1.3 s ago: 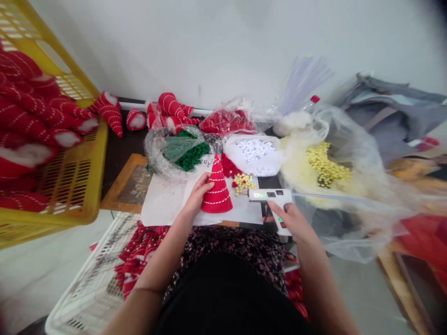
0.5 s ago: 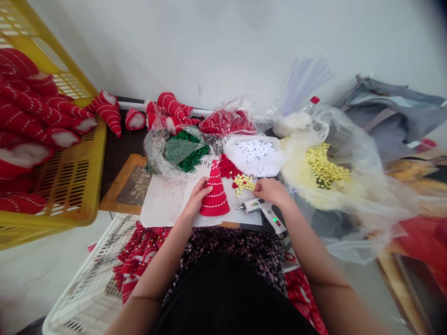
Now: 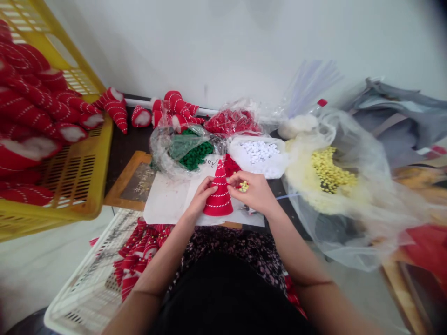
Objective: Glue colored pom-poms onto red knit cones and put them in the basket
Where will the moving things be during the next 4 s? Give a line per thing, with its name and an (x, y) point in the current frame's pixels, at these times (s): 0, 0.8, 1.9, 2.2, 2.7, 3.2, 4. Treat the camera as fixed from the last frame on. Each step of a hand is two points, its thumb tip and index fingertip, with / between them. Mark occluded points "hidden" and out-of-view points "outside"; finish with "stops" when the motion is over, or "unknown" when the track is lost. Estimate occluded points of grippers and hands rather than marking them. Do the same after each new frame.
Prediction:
red knit cone with white stitching: (219, 194) (218, 194) (215, 192) (210, 194) stops
left hand: (219, 187)/(217, 184) (217, 188)/(216, 184) (213, 186)/(213, 182) (208, 187)/(207, 183) (209, 188)/(208, 185) stops
right hand: (231, 186)/(228, 187) (229, 181)/(224, 180) (232, 195)/(226, 196) (259, 170)/(254, 169) (260, 156)/(257, 155) (218, 195)/(213, 197) (245, 191)/(242, 191)

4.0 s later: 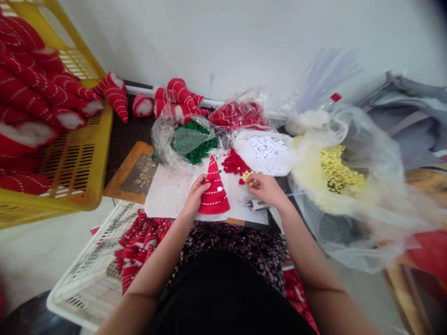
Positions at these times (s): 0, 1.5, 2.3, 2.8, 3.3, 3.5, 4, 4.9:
white pom-pom: (219, 189) hidden (213, 189) (210, 191) (216, 194) (218, 196) (214, 191) (221, 193)
yellow pom-pom: hidden hidden hidden (222, 186) (218, 176) (215, 175) (210, 173) (217, 174)
right hand: (250, 187)/(246, 187) (216, 194)/(207, 194) (236, 185)/(230, 185) (226, 184)/(222, 183) (218, 174)/(216, 177) (216, 177)/(211, 180) (230, 154)/(223, 155) (219, 163)/(215, 164)

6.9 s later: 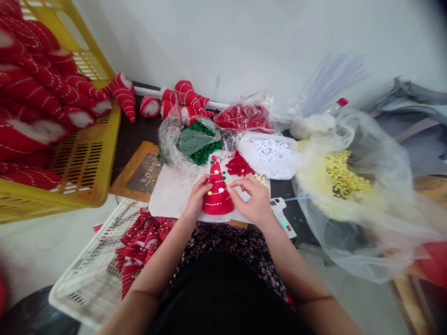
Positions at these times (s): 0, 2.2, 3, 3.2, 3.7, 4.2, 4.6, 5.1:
red knit cone with white stitching: (217, 192) hidden (128, 245) (143, 234) (179, 231) (186, 226) (189, 223) (191, 221)
white pom-pom: (221, 190) hidden hidden hidden hidden hidden hidden (199, 213)
yellow pom-pom: (210, 193) hidden hidden hidden (173, 233) (177, 224) (181, 222) (183, 220)
yellow pom-pom: (217, 172) hidden hidden hidden (178, 210) (188, 199) (192, 194) (187, 194)
green pom-pom: (213, 163) hidden hidden hidden (170, 200) (183, 188) (187, 184) (180, 184)
right hand: (231, 185)/(229, 187) (260, 203)/(259, 203) (217, 227)/(216, 228) (173, 242)/(168, 217) (175, 226)/(176, 200) (184, 218)/(187, 194) (188, 214)/(191, 192) (197, 215)/(191, 192)

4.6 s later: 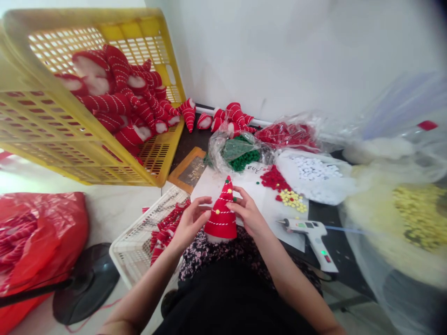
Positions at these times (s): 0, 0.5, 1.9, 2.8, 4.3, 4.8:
red knit cone with white stitching: (223, 214) (224, 212) (223, 207) (215, 208) hidden hidden
red knit cone with white stitching: (204, 121) (204, 121) (204, 121) (204, 121) hidden (240, 181)
white pom-pom: hidden (232, 208) (232, 205) (213, 203) hidden hidden
yellow pom-pom: (217, 211) (218, 210) (218, 208) (202, 205) hidden hidden
yellow pom-pom: (229, 191) (226, 190) (230, 188) (210, 184) hidden hidden
green pom-pom: (227, 181) (221, 180) (227, 178) (208, 176) hidden hidden
left hand: (211, 209)/(211, 201) (219, 206)/(219, 200) (227, 218)/(218, 198) (208, 215)/(211, 204) unknown
right hand: (224, 205)/(228, 190) (232, 207)/(228, 189) (233, 196)/(232, 185) (227, 199)/(226, 200) (326, 236)/(325, 248) (291, 211)/(287, 220)

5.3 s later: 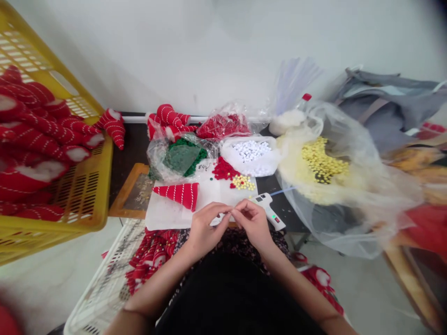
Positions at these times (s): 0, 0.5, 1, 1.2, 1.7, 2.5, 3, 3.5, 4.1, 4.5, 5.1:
white hot glue gun: (265, 204) (265, 204) (265, 204) (265, 204) (265, 204) (265, 204) (265, 204) (261, 202) (263, 203) (285, 208) (264, 214)
red knit cone with white stitching: (180, 195) (180, 195) (180, 195) (180, 195) (180, 195) (180, 195) (180, 195) (180, 197) (199, 213) (209, 202) (224, 184)
left hand: (229, 213)/(234, 212) (221, 210)/(225, 215) (224, 211)/(224, 215) (221, 204)/(221, 214) (222, 210)/(231, 211) (218, 213)/(227, 204) (220, 215)/(216, 198) (166, 191)/(160, 190) (198, 195)/(192, 188) unknown
right hand: (229, 210)/(235, 217) (228, 210)/(233, 219) (227, 208)/(232, 218) (228, 208)/(229, 209) (235, 202)/(232, 205) (238, 197)/(234, 200) (222, 212)/(220, 219) (263, 204)/(268, 206) (267, 218)/(273, 207) (272, 223)/(276, 221) (252, 223)/(245, 226)

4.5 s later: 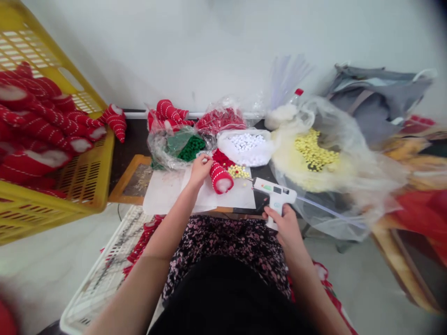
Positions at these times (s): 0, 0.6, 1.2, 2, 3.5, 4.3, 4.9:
white hot glue gun: (277, 195) (254, 198) (252, 197) (252, 201) (255, 188) (255, 189) (236, 196)
red knit cone with white stitching: (203, 186) (217, 169) stops
right hand: (263, 205)/(268, 206) (243, 203)/(238, 209) (242, 203)/(239, 208) (244, 206)/(245, 216) (247, 192)/(244, 198) (247, 194)/(246, 198) (231, 201)/(232, 200)

